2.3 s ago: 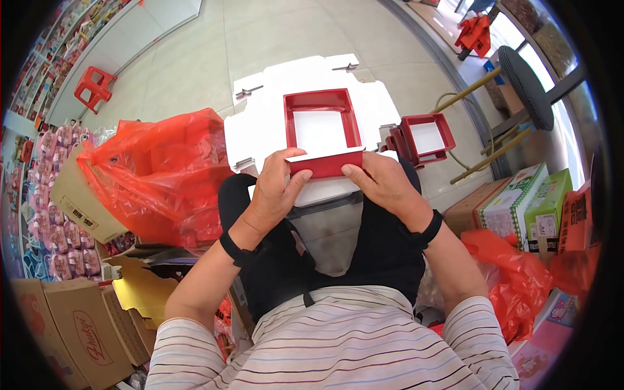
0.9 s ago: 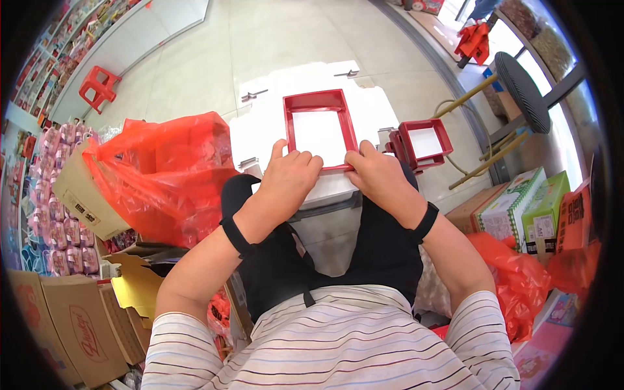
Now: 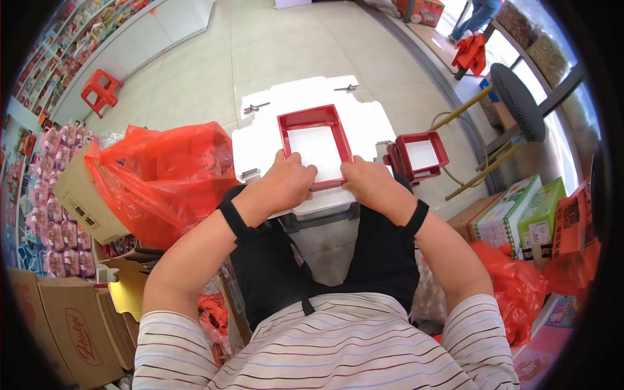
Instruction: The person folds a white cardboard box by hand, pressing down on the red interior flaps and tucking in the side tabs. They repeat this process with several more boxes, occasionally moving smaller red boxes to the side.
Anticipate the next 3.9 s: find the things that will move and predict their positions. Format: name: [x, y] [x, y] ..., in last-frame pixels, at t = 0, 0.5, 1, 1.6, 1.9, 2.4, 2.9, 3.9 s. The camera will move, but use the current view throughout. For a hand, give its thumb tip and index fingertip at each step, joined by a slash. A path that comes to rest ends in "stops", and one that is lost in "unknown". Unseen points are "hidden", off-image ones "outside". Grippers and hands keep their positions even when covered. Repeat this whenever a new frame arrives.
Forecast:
red cardboard box with white bottom: [315, 146] [305, 150] [318, 148] [318, 147] [319, 147] [316, 145] [316, 145] [420, 120]
left hand: [308, 198]/[304, 183] [324, 186]/[319, 171] [279, 178]/[290, 162] [274, 169]/[276, 163] [274, 169]/[275, 163] [281, 182]/[278, 171] [280, 186]/[284, 163] [307, 189]/[303, 163]
right hand: [346, 186]/[349, 177] [304, 234]/[296, 217] [340, 193]/[329, 175] [334, 192]/[331, 177] [325, 200]/[329, 182] [325, 192]/[333, 183] [330, 189]/[334, 184] [444, 158]/[443, 150]

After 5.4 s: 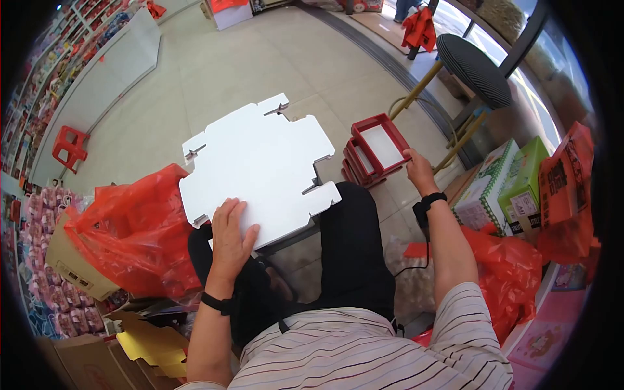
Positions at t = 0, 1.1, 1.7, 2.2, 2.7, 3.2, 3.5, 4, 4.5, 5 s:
white box blank with red flaps: [257, 169] [255, 164] [257, 157] [256, 158] [256, 158] [256, 157] [254, 156] [252, 154] stops
left hand: [257, 228]/[243, 204] [251, 234]/[248, 220] [236, 198]/[230, 201] [238, 196]/[231, 200] [237, 195]/[231, 199] [238, 196]/[229, 198] [245, 210]/[238, 198] [243, 208]/[239, 201] [238, 182]/[229, 187] [251, 200]/[247, 183]
right hand: [410, 161]/[406, 153] [306, 211]/[299, 196] [282, 183]/[289, 177] [283, 182]/[288, 175] [280, 179]/[285, 173] [282, 180]/[287, 173] [279, 182]/[282, 170] [276, 193]/[273, 186] [266, 169]/[268, 163] [266, 205]/[257, 183]

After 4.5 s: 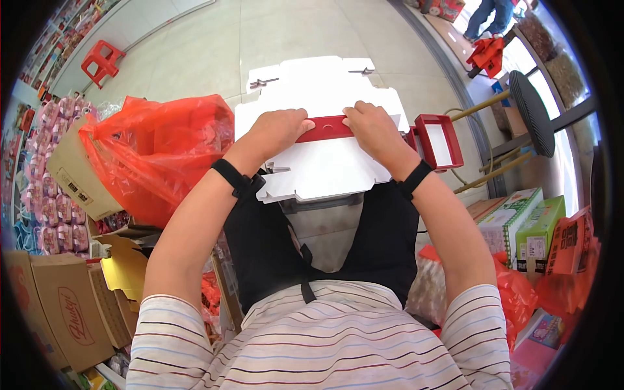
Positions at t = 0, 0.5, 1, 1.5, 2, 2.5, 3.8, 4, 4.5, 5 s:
white box blank with red flaps: [318, 100] [321, 102] [326, 102] [326, 95] [350, 118] [338, 126] [324, 109] stops
left hand: [311, 126]/[298, 128] [320, 148]/[322, 130] [302, 157]/[297, 137] [327, 135]/[324, 122] [287, 117]/[295, 115] [313, 175]/[314, 168] [309, 149]/[289, 152] [310, 150]/[291, 152] [309, 154]/[295, 145] [311, 170]/[311, 148]
right hand: [346, 123]/[348, 118] [336, 158]/[335, 133] [369, 152]/[373, 131] [398, 147]/[401, 118] [402, 176]/[401, 169] [333, 193]/[329, 183] [343, 148]/[354, 144] [343, 149]/[354, 145] [343, 150]/[355, 144] [343, 170]/[348, 149]

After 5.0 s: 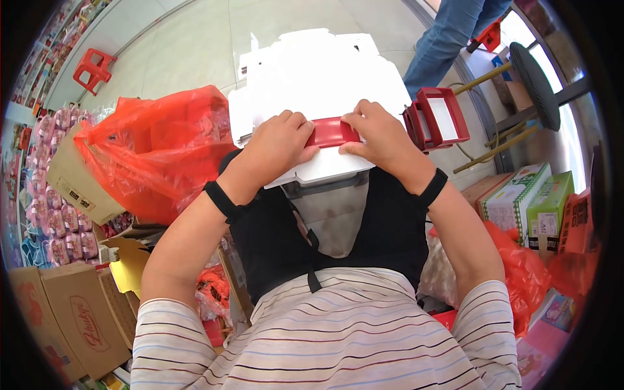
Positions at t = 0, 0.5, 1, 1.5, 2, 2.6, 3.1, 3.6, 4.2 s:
white box blank with red flaps: [318, 86] [318, 84] [316, 79] [315, 74] [319, 76] [325, 75] [327, 71] [333, 111] [319, 115]
left hand: [310, 150]/[309, 127] [312, 149]/[310, 126] [309, 130]/[306, 121] [308, 117]/[293, 97] [320, 136]/[324, 115] [309, 124]/[306, 101] [306, 113]/[316, 105] [263, 89]/[273, 83] [284, 164]/[276, 152]
right hand: [344, 147]/[348, 125] [345, 145]/[348, 126] [346, 126]/[348, 116] [343, 111]/[351, 95] [337, 143]/[335, 118] [364, 134]/[362, 114] [420, 103]/[413, 77] [363, 170]/[359, 163] [352, 181]/[347, 165]

